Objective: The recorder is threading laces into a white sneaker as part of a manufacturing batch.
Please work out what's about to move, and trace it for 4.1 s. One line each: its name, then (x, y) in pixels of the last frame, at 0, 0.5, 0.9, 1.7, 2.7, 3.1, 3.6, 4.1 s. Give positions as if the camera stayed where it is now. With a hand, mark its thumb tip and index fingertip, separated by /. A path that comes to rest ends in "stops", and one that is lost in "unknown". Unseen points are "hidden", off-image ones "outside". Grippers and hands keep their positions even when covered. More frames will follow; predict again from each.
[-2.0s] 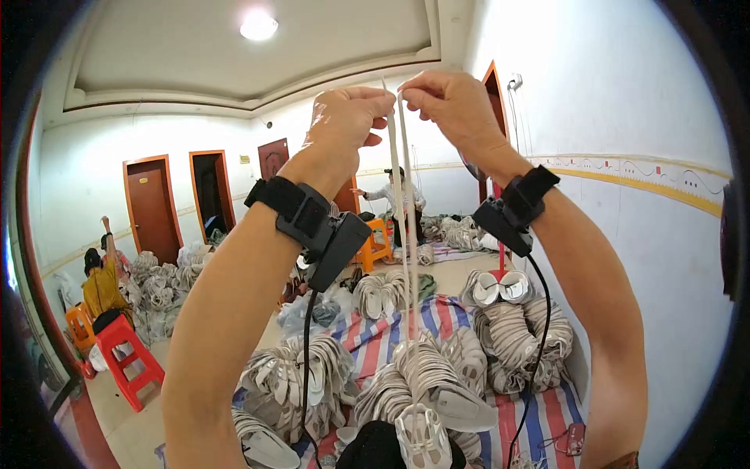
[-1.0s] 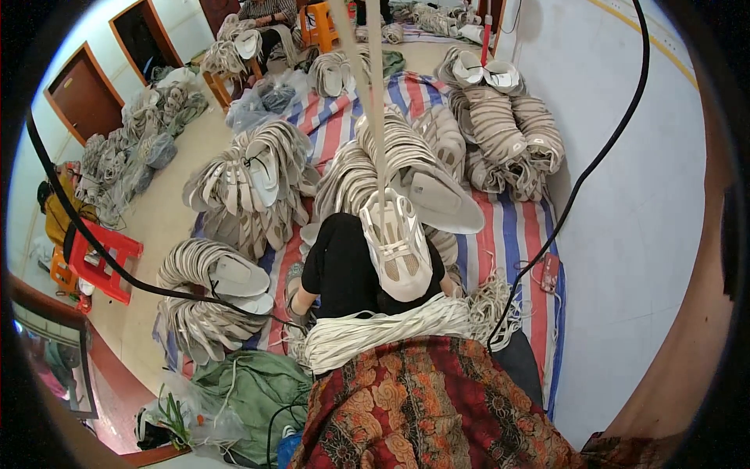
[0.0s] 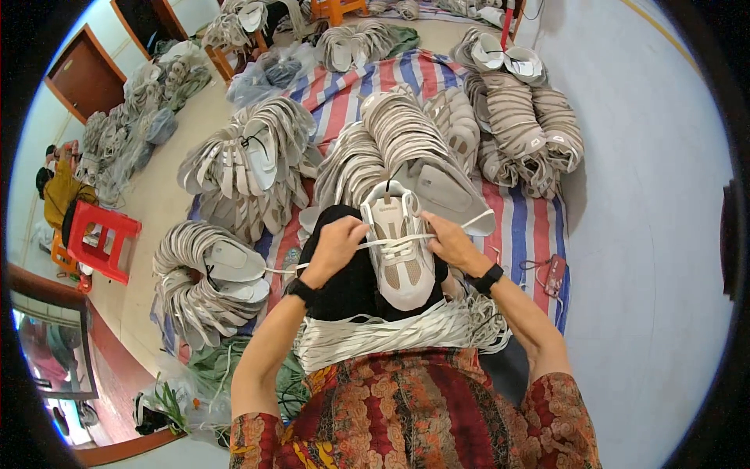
white shoelace: (398, 240) (397, 243) (400, 244) (395, 251) (403, 253) (379, 251) stops
left hand: (360, 226)/(358, 223) (265, 278)/(262, 287) (151, 334)/(152, 336) (175, 294)/(173, 284) (409, 226)/(413, 231) (369, 246)/(371, 251) (375, 247)/(375, 255) (373, 249)/(375, 229)
right hand: (431, 241)/(423, 218) (516, 210)/(521, 212) (666, 201)/(668, 204) (578, 246)/(575, 230) (420, 235)/(423, 239) (390, 238)/(390, 232) (389, 247)/(381, 240) (382, 243)/(379, 238)

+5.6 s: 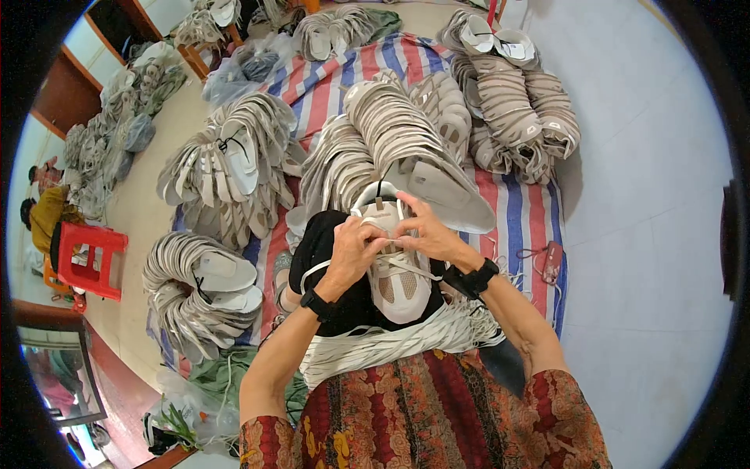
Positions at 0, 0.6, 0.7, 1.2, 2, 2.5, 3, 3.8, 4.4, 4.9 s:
left hand: (384, 240)/(380, 237) (377, 214)/(373, 197) (375, 218)/(372, 199) (377, 224)/(371, 199) (369, 207)/(376, 194) (389, 220)/(399, 215) (390, 218)/(394, 210) (399, 209)/(399, 202) (296, 231)/(289, 217) (358, 257)/(359, 254)
right hand: (398, 244)/(396, 239) (404, 232)/(402, 229) (408, 235)/(408, 233) (395, 234)/(396, 235) (414, 230)/(413, 226) (381, 196)/(381, 192) (379, 184)/(377, 183) (378, 238)/(387, 237) (513, 193)/(522, 205) (410, 233)/(409, 230)

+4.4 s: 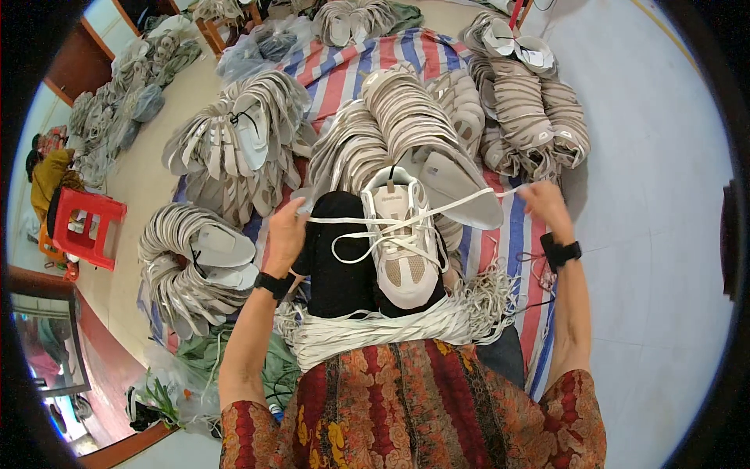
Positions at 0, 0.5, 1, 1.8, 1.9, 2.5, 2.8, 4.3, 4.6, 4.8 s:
left hand: (304, 209)/(298, 194) (365, 240)/(367, 237) (375, 241)/(374, 235) (375, 239)/(375, 231) (373, 238)/(374, 228) (375, 235)/(380, 220) (373, 217)/(370, 211) (381, 232)/(373, 225) (346, 227)/(335, 229) (369, 231)/(361, 217)
right hand: (522, 193)/(530, 206) (420, 221)/(420, 217) (422, 222)/(414, 207) (411, 223)/(405, 208) (414, 226)/(408, 213) (411, 219)/(412, 215) (410, 221)/(413, 217) (409, 217)/(413, 215) (408, 221)/(412, 220) (411, 225)/(413, 221)

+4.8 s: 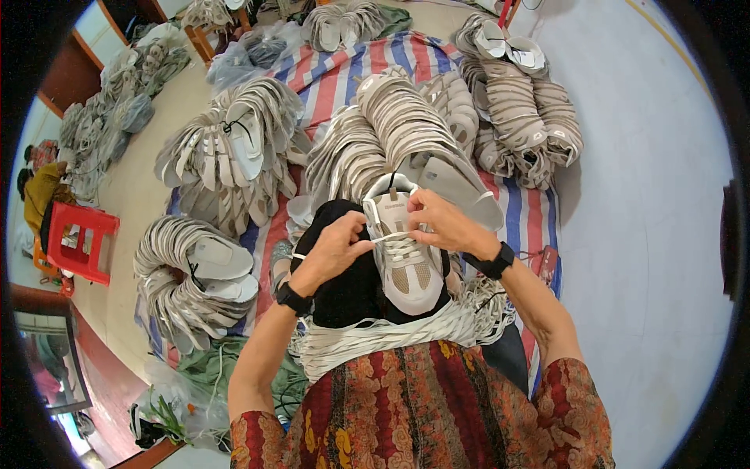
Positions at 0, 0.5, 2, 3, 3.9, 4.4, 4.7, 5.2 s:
left hand: (372, 239)/(364, 226) (383, 231)/(376, 243) (193, 265)/(196, 257) (417, 221)/(419, 225) (375, 244)/(376, 251) (377, 243)/(373, 226) (377, 247)/(380, 227) (402, 210)/(403, 206)
right hand: (414, 232)/(416, 228) (424, 256)/(427, 252) (560, 244)/(561, 229) (423, 229)/(426, 228) (398, 238)/(393, 233) (392, 239)/(387, 235) (396, 232)/(395, 230) (422, 225)/(409, 200)

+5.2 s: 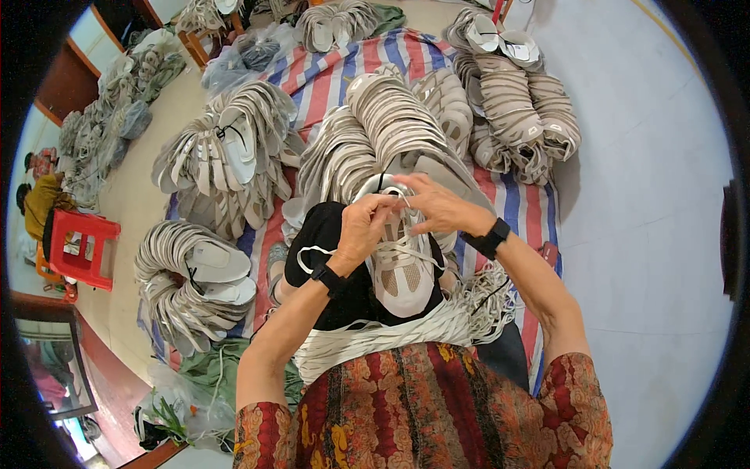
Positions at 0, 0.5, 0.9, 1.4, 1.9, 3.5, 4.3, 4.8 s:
left hand: (391, 211)/(391, 207) (392, 224)/(388, 223) (373, 228)/(368, 223) (379, 203)/(379, 195) (379, 210)/(379, 198) (378, 227)/(375, 222) stops
right hand: (412, 226)/(398, 201) (419, 236)/(411, 212) (391, 235)/(389, 227) (402, 230)/(401, 222) (395, 228)/(394, 225) (394, 246)/(405, 241) (404, 223)/(406, 222) (390, 226)/(394, 223)

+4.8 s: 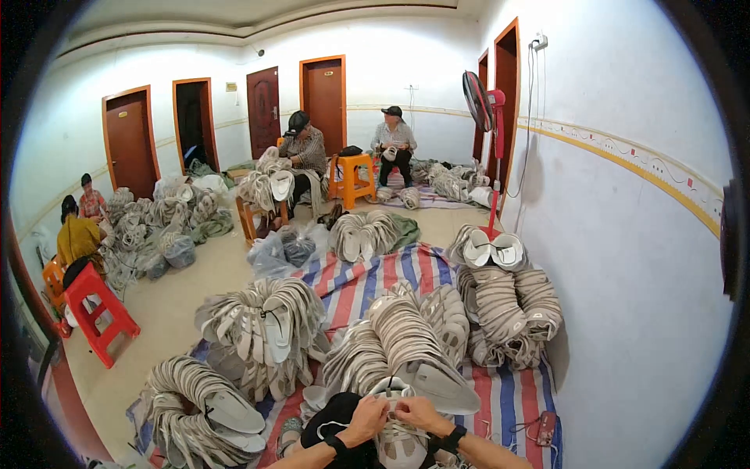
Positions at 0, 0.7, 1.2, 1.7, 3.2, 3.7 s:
left hand: (386, 412)/(384, 410) (386, 418)/(384, 413) (383, 414)/(377, 416) (384, 420)/(378, 415) (305, 381)/(307, 376) (371, 422)/(369, 419)
right hand: (396, 411)/(399, 410) (443, 392)/(445, 384) (399, 411)/(400, 405) stops

